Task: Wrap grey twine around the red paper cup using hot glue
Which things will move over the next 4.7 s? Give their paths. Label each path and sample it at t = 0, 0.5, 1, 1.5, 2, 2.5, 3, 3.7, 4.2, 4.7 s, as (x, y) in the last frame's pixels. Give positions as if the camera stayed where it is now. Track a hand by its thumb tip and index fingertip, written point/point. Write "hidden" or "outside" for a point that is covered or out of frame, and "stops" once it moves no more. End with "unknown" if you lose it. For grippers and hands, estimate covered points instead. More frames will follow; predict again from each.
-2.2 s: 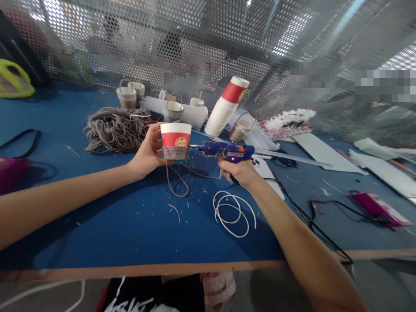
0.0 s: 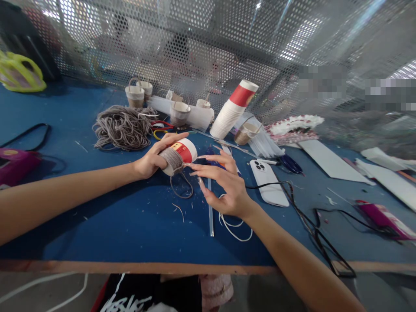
left hand: (166, 163)/(188, 135) (163, 164)/(190, 139) (159, 164)/(190, 139) (160, 163)/(190, 138) (160, 161)/(189, 137) (159, 161)/(190, 134) (159, 158)/(187, 133) (159, 154)/(184, 129) stops
right hand: (205, 185)/(192, 176) (204, 187)/(196, 174) (202, 190)/(193, 178) (203, 191)/(196, 182) (201, 192)/(194, 183) (198, 194)/(191, 187) (196, 194)/(192, 191) (201, 193)/(196, 195) (195, 193)/(194, 190) (198, 194)/(195, 196)

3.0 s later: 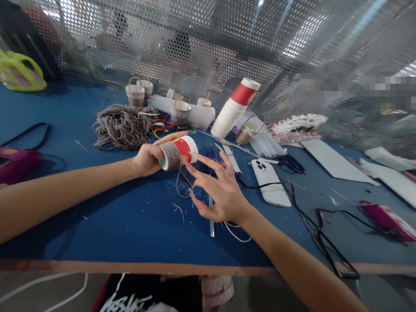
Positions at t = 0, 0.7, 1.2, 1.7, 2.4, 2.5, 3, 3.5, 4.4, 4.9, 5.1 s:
red paper cup partly wrapped in twine: (179, 153) (178, 150) (178, 150) (178, 148) (192, 151) (193, 153) (193, 160) (173, 132) (177, 140) (181, 143) (183, 145)
blue hot glue gun: (212, 166) (212, 166) (212, 166) (212, 166) (212, 166) (212, 166) (212, 166) (212, 166) (232, 149) (230, 152) (224, 159)
grey twine strand: (184, 195) (186, 194) (185, 192) (184, 189) hidden hidden hidden (179, 177) (180, 180) stops
left hand: (159, 157)/(187, 133) (160, 153)/(185, 128) (161, 153)/(187, 129) (161, 151)/(185, 128) (184, 174)/(192, 139) (186, 177)/(194, 140) (181, 172)/(193, 135) (181, 150)/(160, 119) (175, 156)/(175, 119) (175, 159)/(179, 123) (177, 161)/(182, 125)
right hand: (197, 194)/(192, 191) (202, 193)/(197, 194) (196, 192)/(195, 190) (199, 194)/(195, 196) (193, 181)/(218, 146) (195, 179)/(219, 146) (197, 179)/(206, 153) (200, 192)/(191, 187) (220, 156)/(221, 158) (214, 161)/(217, 168) (204, 167)/(210, 175)

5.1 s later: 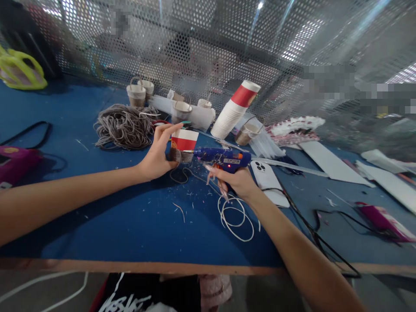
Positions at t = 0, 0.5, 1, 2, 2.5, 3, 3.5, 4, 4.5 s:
blue hot glue gun: (225, 159) (224, 161) (224, 160) (227, 159) (229, 158) (230, 157) (231, 157) stops
left hand: (178, 161)/(184, 125) (177, 163)/(187, 127) (177, 163)/(187, 127) (181, 164)/(183, 126) (185, 165)/(181, 128) (181, 165)/(179, 127) (179, 165)/(179, 127) (176, 164)/(176, 127) (173, 161)/(173, 126)
right hand: (205, 168)/(211, 176) (205, 166)/(213, 177) (207, 169)/(215, 177) (211, 168)/(219, 176) (211, 168)/(219, 174) (214, 168)/(221, 174) (214, 168)/(223, 176) (216, 168)/(225, 177) (217, 168)/(227, 178)

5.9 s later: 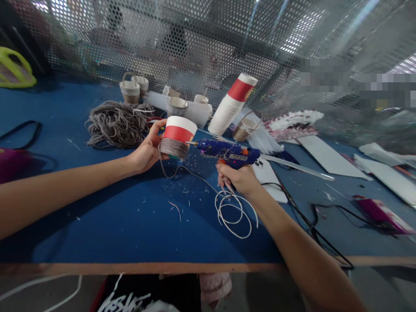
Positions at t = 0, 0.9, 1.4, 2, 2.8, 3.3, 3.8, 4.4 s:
red paper cup partly wrapped in twine: (177, 137) (175, 135) (174, 133) (175, 136) (182, 146) (184, 156) (181, 164) (181, 166)
blue hot glue gun: (231, 153) (230, 152) (228, 152) (216, 166) (210, 157) stops
grey twine strand: (176, 172) (177, 169) (179, 169) (181, 168) (204, 161) (201, 164) (196, 167) (196, 168)
left hand: (167, 155)/(168, 123) (158, 152)/(168, 122) (156, 154)/(170, 123) (176, 159)/(165, 117) (179, 166)/(181, 119) (176, 172)/(190, 130) (168, 176)/(189, 130) (168, 176)/(191, 132)
right hand: (214, 166)/(224, 176) (215, 167)/(225, 178) (214, 167)/(224, 178) (214, 175)/(221, 155) (220, 165)/(225, 142) (223, 170)/(216, 162) (203, 159)/(205, 169) (201, 170)/(212, 181)

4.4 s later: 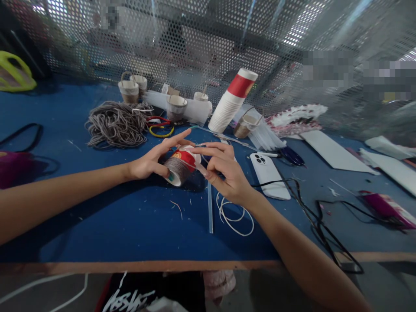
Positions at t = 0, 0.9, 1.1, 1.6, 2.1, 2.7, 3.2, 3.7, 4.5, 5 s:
red paper cup partly wrapped in twine: (181, 165) (181, 163) (180, 162) (180, 160) (179, 159) (179, 157) (179, 156) (179, 156) (178, 153) (178, 153)
grey twine strand: (196, 166) (195, 167) (195, 167) (194, 165) (195, 166) (195, 171) (196, 172) (195, 173) stops
left hand: (168, 175)/(191, 130) (167, 171)/(192, 130) (166, 169)/(190, 130) (163, 164)/(189, 130) (159, 163)/(188, 131) (155, 159)/(186, 131) (154, 159)/(185, 131) (155, 158)/(186, 131) (157, 154)/(184, 130) (156, 153)/(183, 130)
right hand: (201, 168)/(213, 179) (202, 172)/(212, 182) (203, 172)/(214, 182) (204, 172)/(212, 182) (204, 173)/(210, 182) (207, 170)/(212, 181) (208, 169)/(213, 180) (203, 173)/(204, 182) (202, 171)/(205, 181) (200, 174)/(200, 183)

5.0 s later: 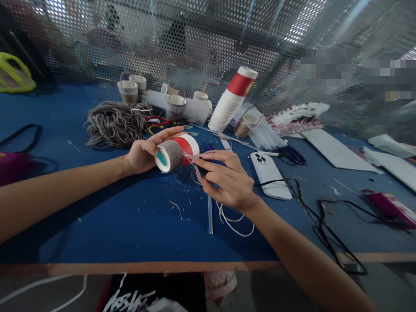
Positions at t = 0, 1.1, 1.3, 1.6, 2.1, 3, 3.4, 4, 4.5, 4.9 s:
red paper cup partly wrapped in twine: (177, 153) (178, 150) (178, 149) (179, 149) (179, 148) (181, 153) (180, 151) (179, 147) (178, 144) (178, 142)
grey twine strand: (194, 175) (188, 173) (188, 173) (188, 173) (188, 173) (188, 187) (188, 187) (188, 186) (188, 183) (186, 181)
left hand: (155, 153)/(183, 129) (153, 150)/(181, 128) (156, 148)/(181, 127) (157, 148)/(178, 126) (160, 148)/(181, 127) (160, 150)/(187, 130) (159, 148)/(186, 129) (158, 146)/(185, 127) (158, 144)/(185, 128) (158, 142)/(180, 131)
right hand: (199, 174)/(199, 183) (197, 174)/(198, 185) (198, 174)/(196, 183) (198, 174)/(196, 183) (197, 173)/(198, 181) (198, 190)/(210, 188) (195, 194)/(206, 195) (201, 191)/(207, 198) (196, 191)/(204, 198) (201, 189)/(209, 196)

